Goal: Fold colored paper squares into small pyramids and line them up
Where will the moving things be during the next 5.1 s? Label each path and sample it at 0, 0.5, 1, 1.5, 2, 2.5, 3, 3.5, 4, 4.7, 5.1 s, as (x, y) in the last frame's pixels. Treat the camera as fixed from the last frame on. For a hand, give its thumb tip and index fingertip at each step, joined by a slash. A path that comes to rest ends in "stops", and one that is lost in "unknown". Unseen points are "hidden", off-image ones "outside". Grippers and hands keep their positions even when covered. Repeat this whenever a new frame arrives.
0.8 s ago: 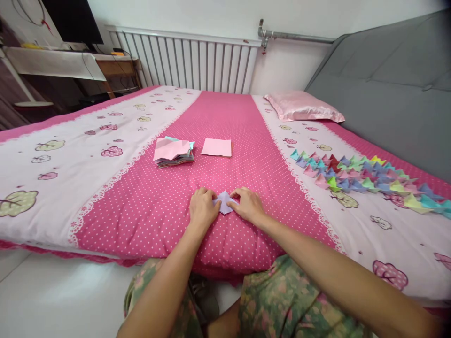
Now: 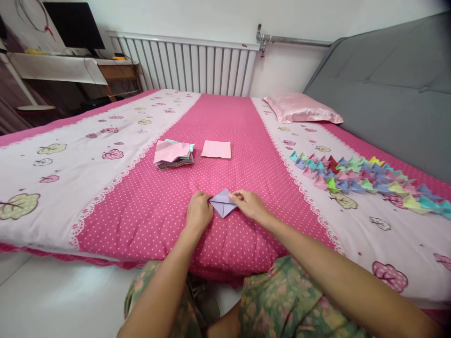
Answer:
lavender folded paper: (223, 203) (222, 201) (224, 193) (226, 192) (225, 200) (224, 203) stops
left hand: (208, 203)/(213, 199) (223, 199)/(220, 190) (215, 188)/(215, 188) (222, 198)/(220, 199) (216, 200)/(222, 195) (213, 206)/(219, 205) (215, 214)/(219, 210) (217, 213)/(221, 207) (216, 208)/(222, 209) (217, 203)/(213, 205) (217, 205)/(214, 203)
right hand: (230, 196)/(232, 197) (228, 199)/(225, 195) (221, 204)/(221, 194) (231, 196)/(228, 192) (234, 200)/(227, 199) (234, 209)/(225, 205) (237, 215)/(229, 206) (237, 213)/(231, 205) (233, 212)/(231, 205) (232, 205)/(234, 205) (228, 205)/(233, 202)

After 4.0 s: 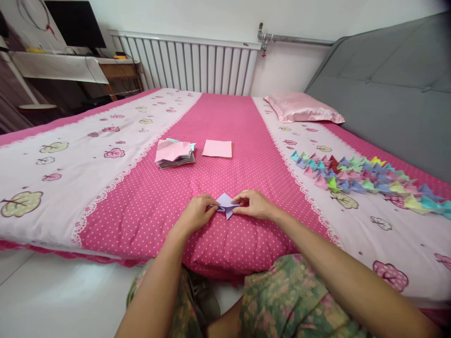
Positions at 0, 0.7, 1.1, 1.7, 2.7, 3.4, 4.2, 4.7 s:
left hand: (217, 207)/(223, 208) (218, 202)/(214, 204) (218, 203)/(215, 201) (224, 202)/(220, 206) (225, 201)/(225, 204) (226, 202)/(227, 204) (228, 199)/(230, 205) (227, 199)/(227, 209)
right hand: (234, 211)/(232, 204) (233, 203)/(236, 204) (229, 204)/(235, 201) (228, 204)/(232, 206) (236, 202)/(228, 201) (228, 203)/(229, 203) (230, 199)/(234, 193) (231, 197)/(233, 194)

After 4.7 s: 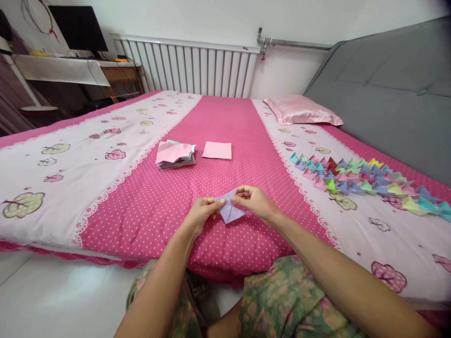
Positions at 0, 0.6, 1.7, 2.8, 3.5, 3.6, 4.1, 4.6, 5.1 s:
lavender folded paper: (230, 207) (231, 203) (226, 191) (223, 193) (221, 192) (222, 195) (225, 191) (224, 192) (228, 194)
left hand: (227, 201)/(226, 210) (231, 207)/(229, 209) (225, 200)/(225, 195) (227, 198)/(226, 196) (227, 199)/(225, 199) (229, 201)/(228, 201) (221, 195)/(224, 194) stops
right hand: (230, 198)/(232, 196) (233, 193)/(233, 190) (230, 200)/(229, 185) (231, 195)/(228, 188) (234, 194)/(233, 195) (233, 195)/(231, 196) (232, 196)/(229, 191) (232, 197)/(230, 193) (232, 198)/(227, 190)

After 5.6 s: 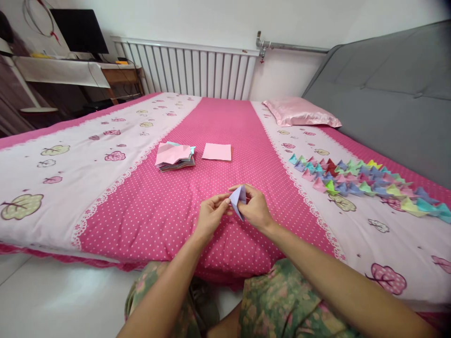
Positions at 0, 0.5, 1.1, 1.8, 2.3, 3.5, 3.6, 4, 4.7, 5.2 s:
lavender folded paper: (237, 199) (235, 203) (226, 199) (235, 207) (234, 208) (224, 206) (225, 206) (229, 203) (232, 200) (229, 204)
left hand: (233, 200)/(234, 195) (240, 208)/(240, 192) (231, 203)/(233, 194) (241, 215)/(240, 213) (241, 217)/(239, 216) (224, 201)/(227, 202) (224, 201)/(228, 203) (225, 205)/(231, 202) (232, 203)/(238, 203) (229, 201)/(233, 206)
right hand: (233, 199)/(229, 190) (239, 199)/(230, 193) (232, 199)/(222, 193) (233, 196)/(233, 198) (232, 196)/(232, 199) (232, 209)/(226, 204) (232, 209)/(225, 206) (231, 204)/(226, 201) (231, 199)/(236, 191) (230, 200)/(229, 200)

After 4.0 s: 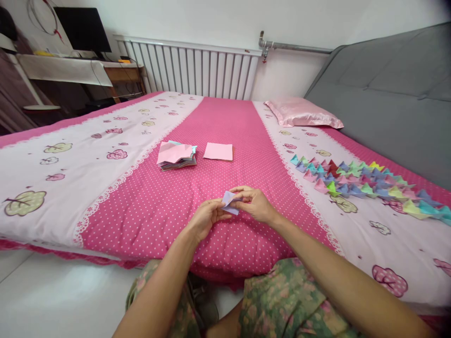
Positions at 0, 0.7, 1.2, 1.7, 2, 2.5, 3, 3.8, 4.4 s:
lavender folded paper: (230, 202) (233, 200) (230, 203) (234, 209) (236, 212) (226, 194) stops
left hand: (226, 204)/(232, 202) (233, 202)/(239, 202) (230, 200)/(234, 205) (233, 204)/(236, 215) (236, 208)/(233, 212) (236, 205)/(234, 199) (230, 201)/(230, 202) (229, 200)/(228, 197) (227, 198)/(222, 182)
right hand: (232, 204)/(228, 200) (232, 199)/(237, 191) (232, 199)/(230, 199) (233, 201)/(231, 200) (233, 202)/(234, 204) (234, 196)/(236, 196) (232, 200)/(232, 196) (234, 203)/(234, 195) (230, 198)/(232, 200)

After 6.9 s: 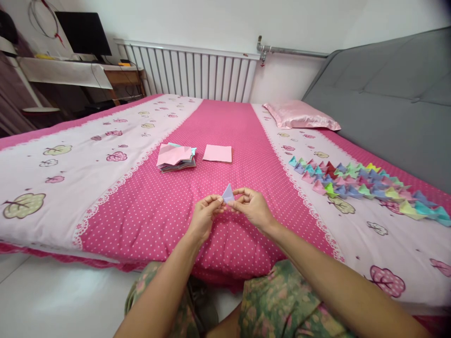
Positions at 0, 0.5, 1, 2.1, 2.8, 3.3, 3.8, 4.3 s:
lavender folded paper: (228, 195) (227, 199) (233, 204) (227, 197) (234, 202) (227, 200) (226, 204) (227, 204)
left hand: (224, 200)/(224, 200) (222, 200)/(222, 200) (228, 202)/(228, 203) (232, 205)/(233, 197) (237, 208)/(233, 212) (228, 203)/(225, 194) (229, 208)/(230, 203) (229, 206)/(230, 204)
right hand: (228, 202)/(231, 195) (231, 197)/(228, 194) (231, 203)/(226, 192) (230, 203)/(219, 193) (235, 196)/(233, 198) (231, 203)/(230, 197) (231, 205)/(229, 203) (230, 203)/(229, 204)

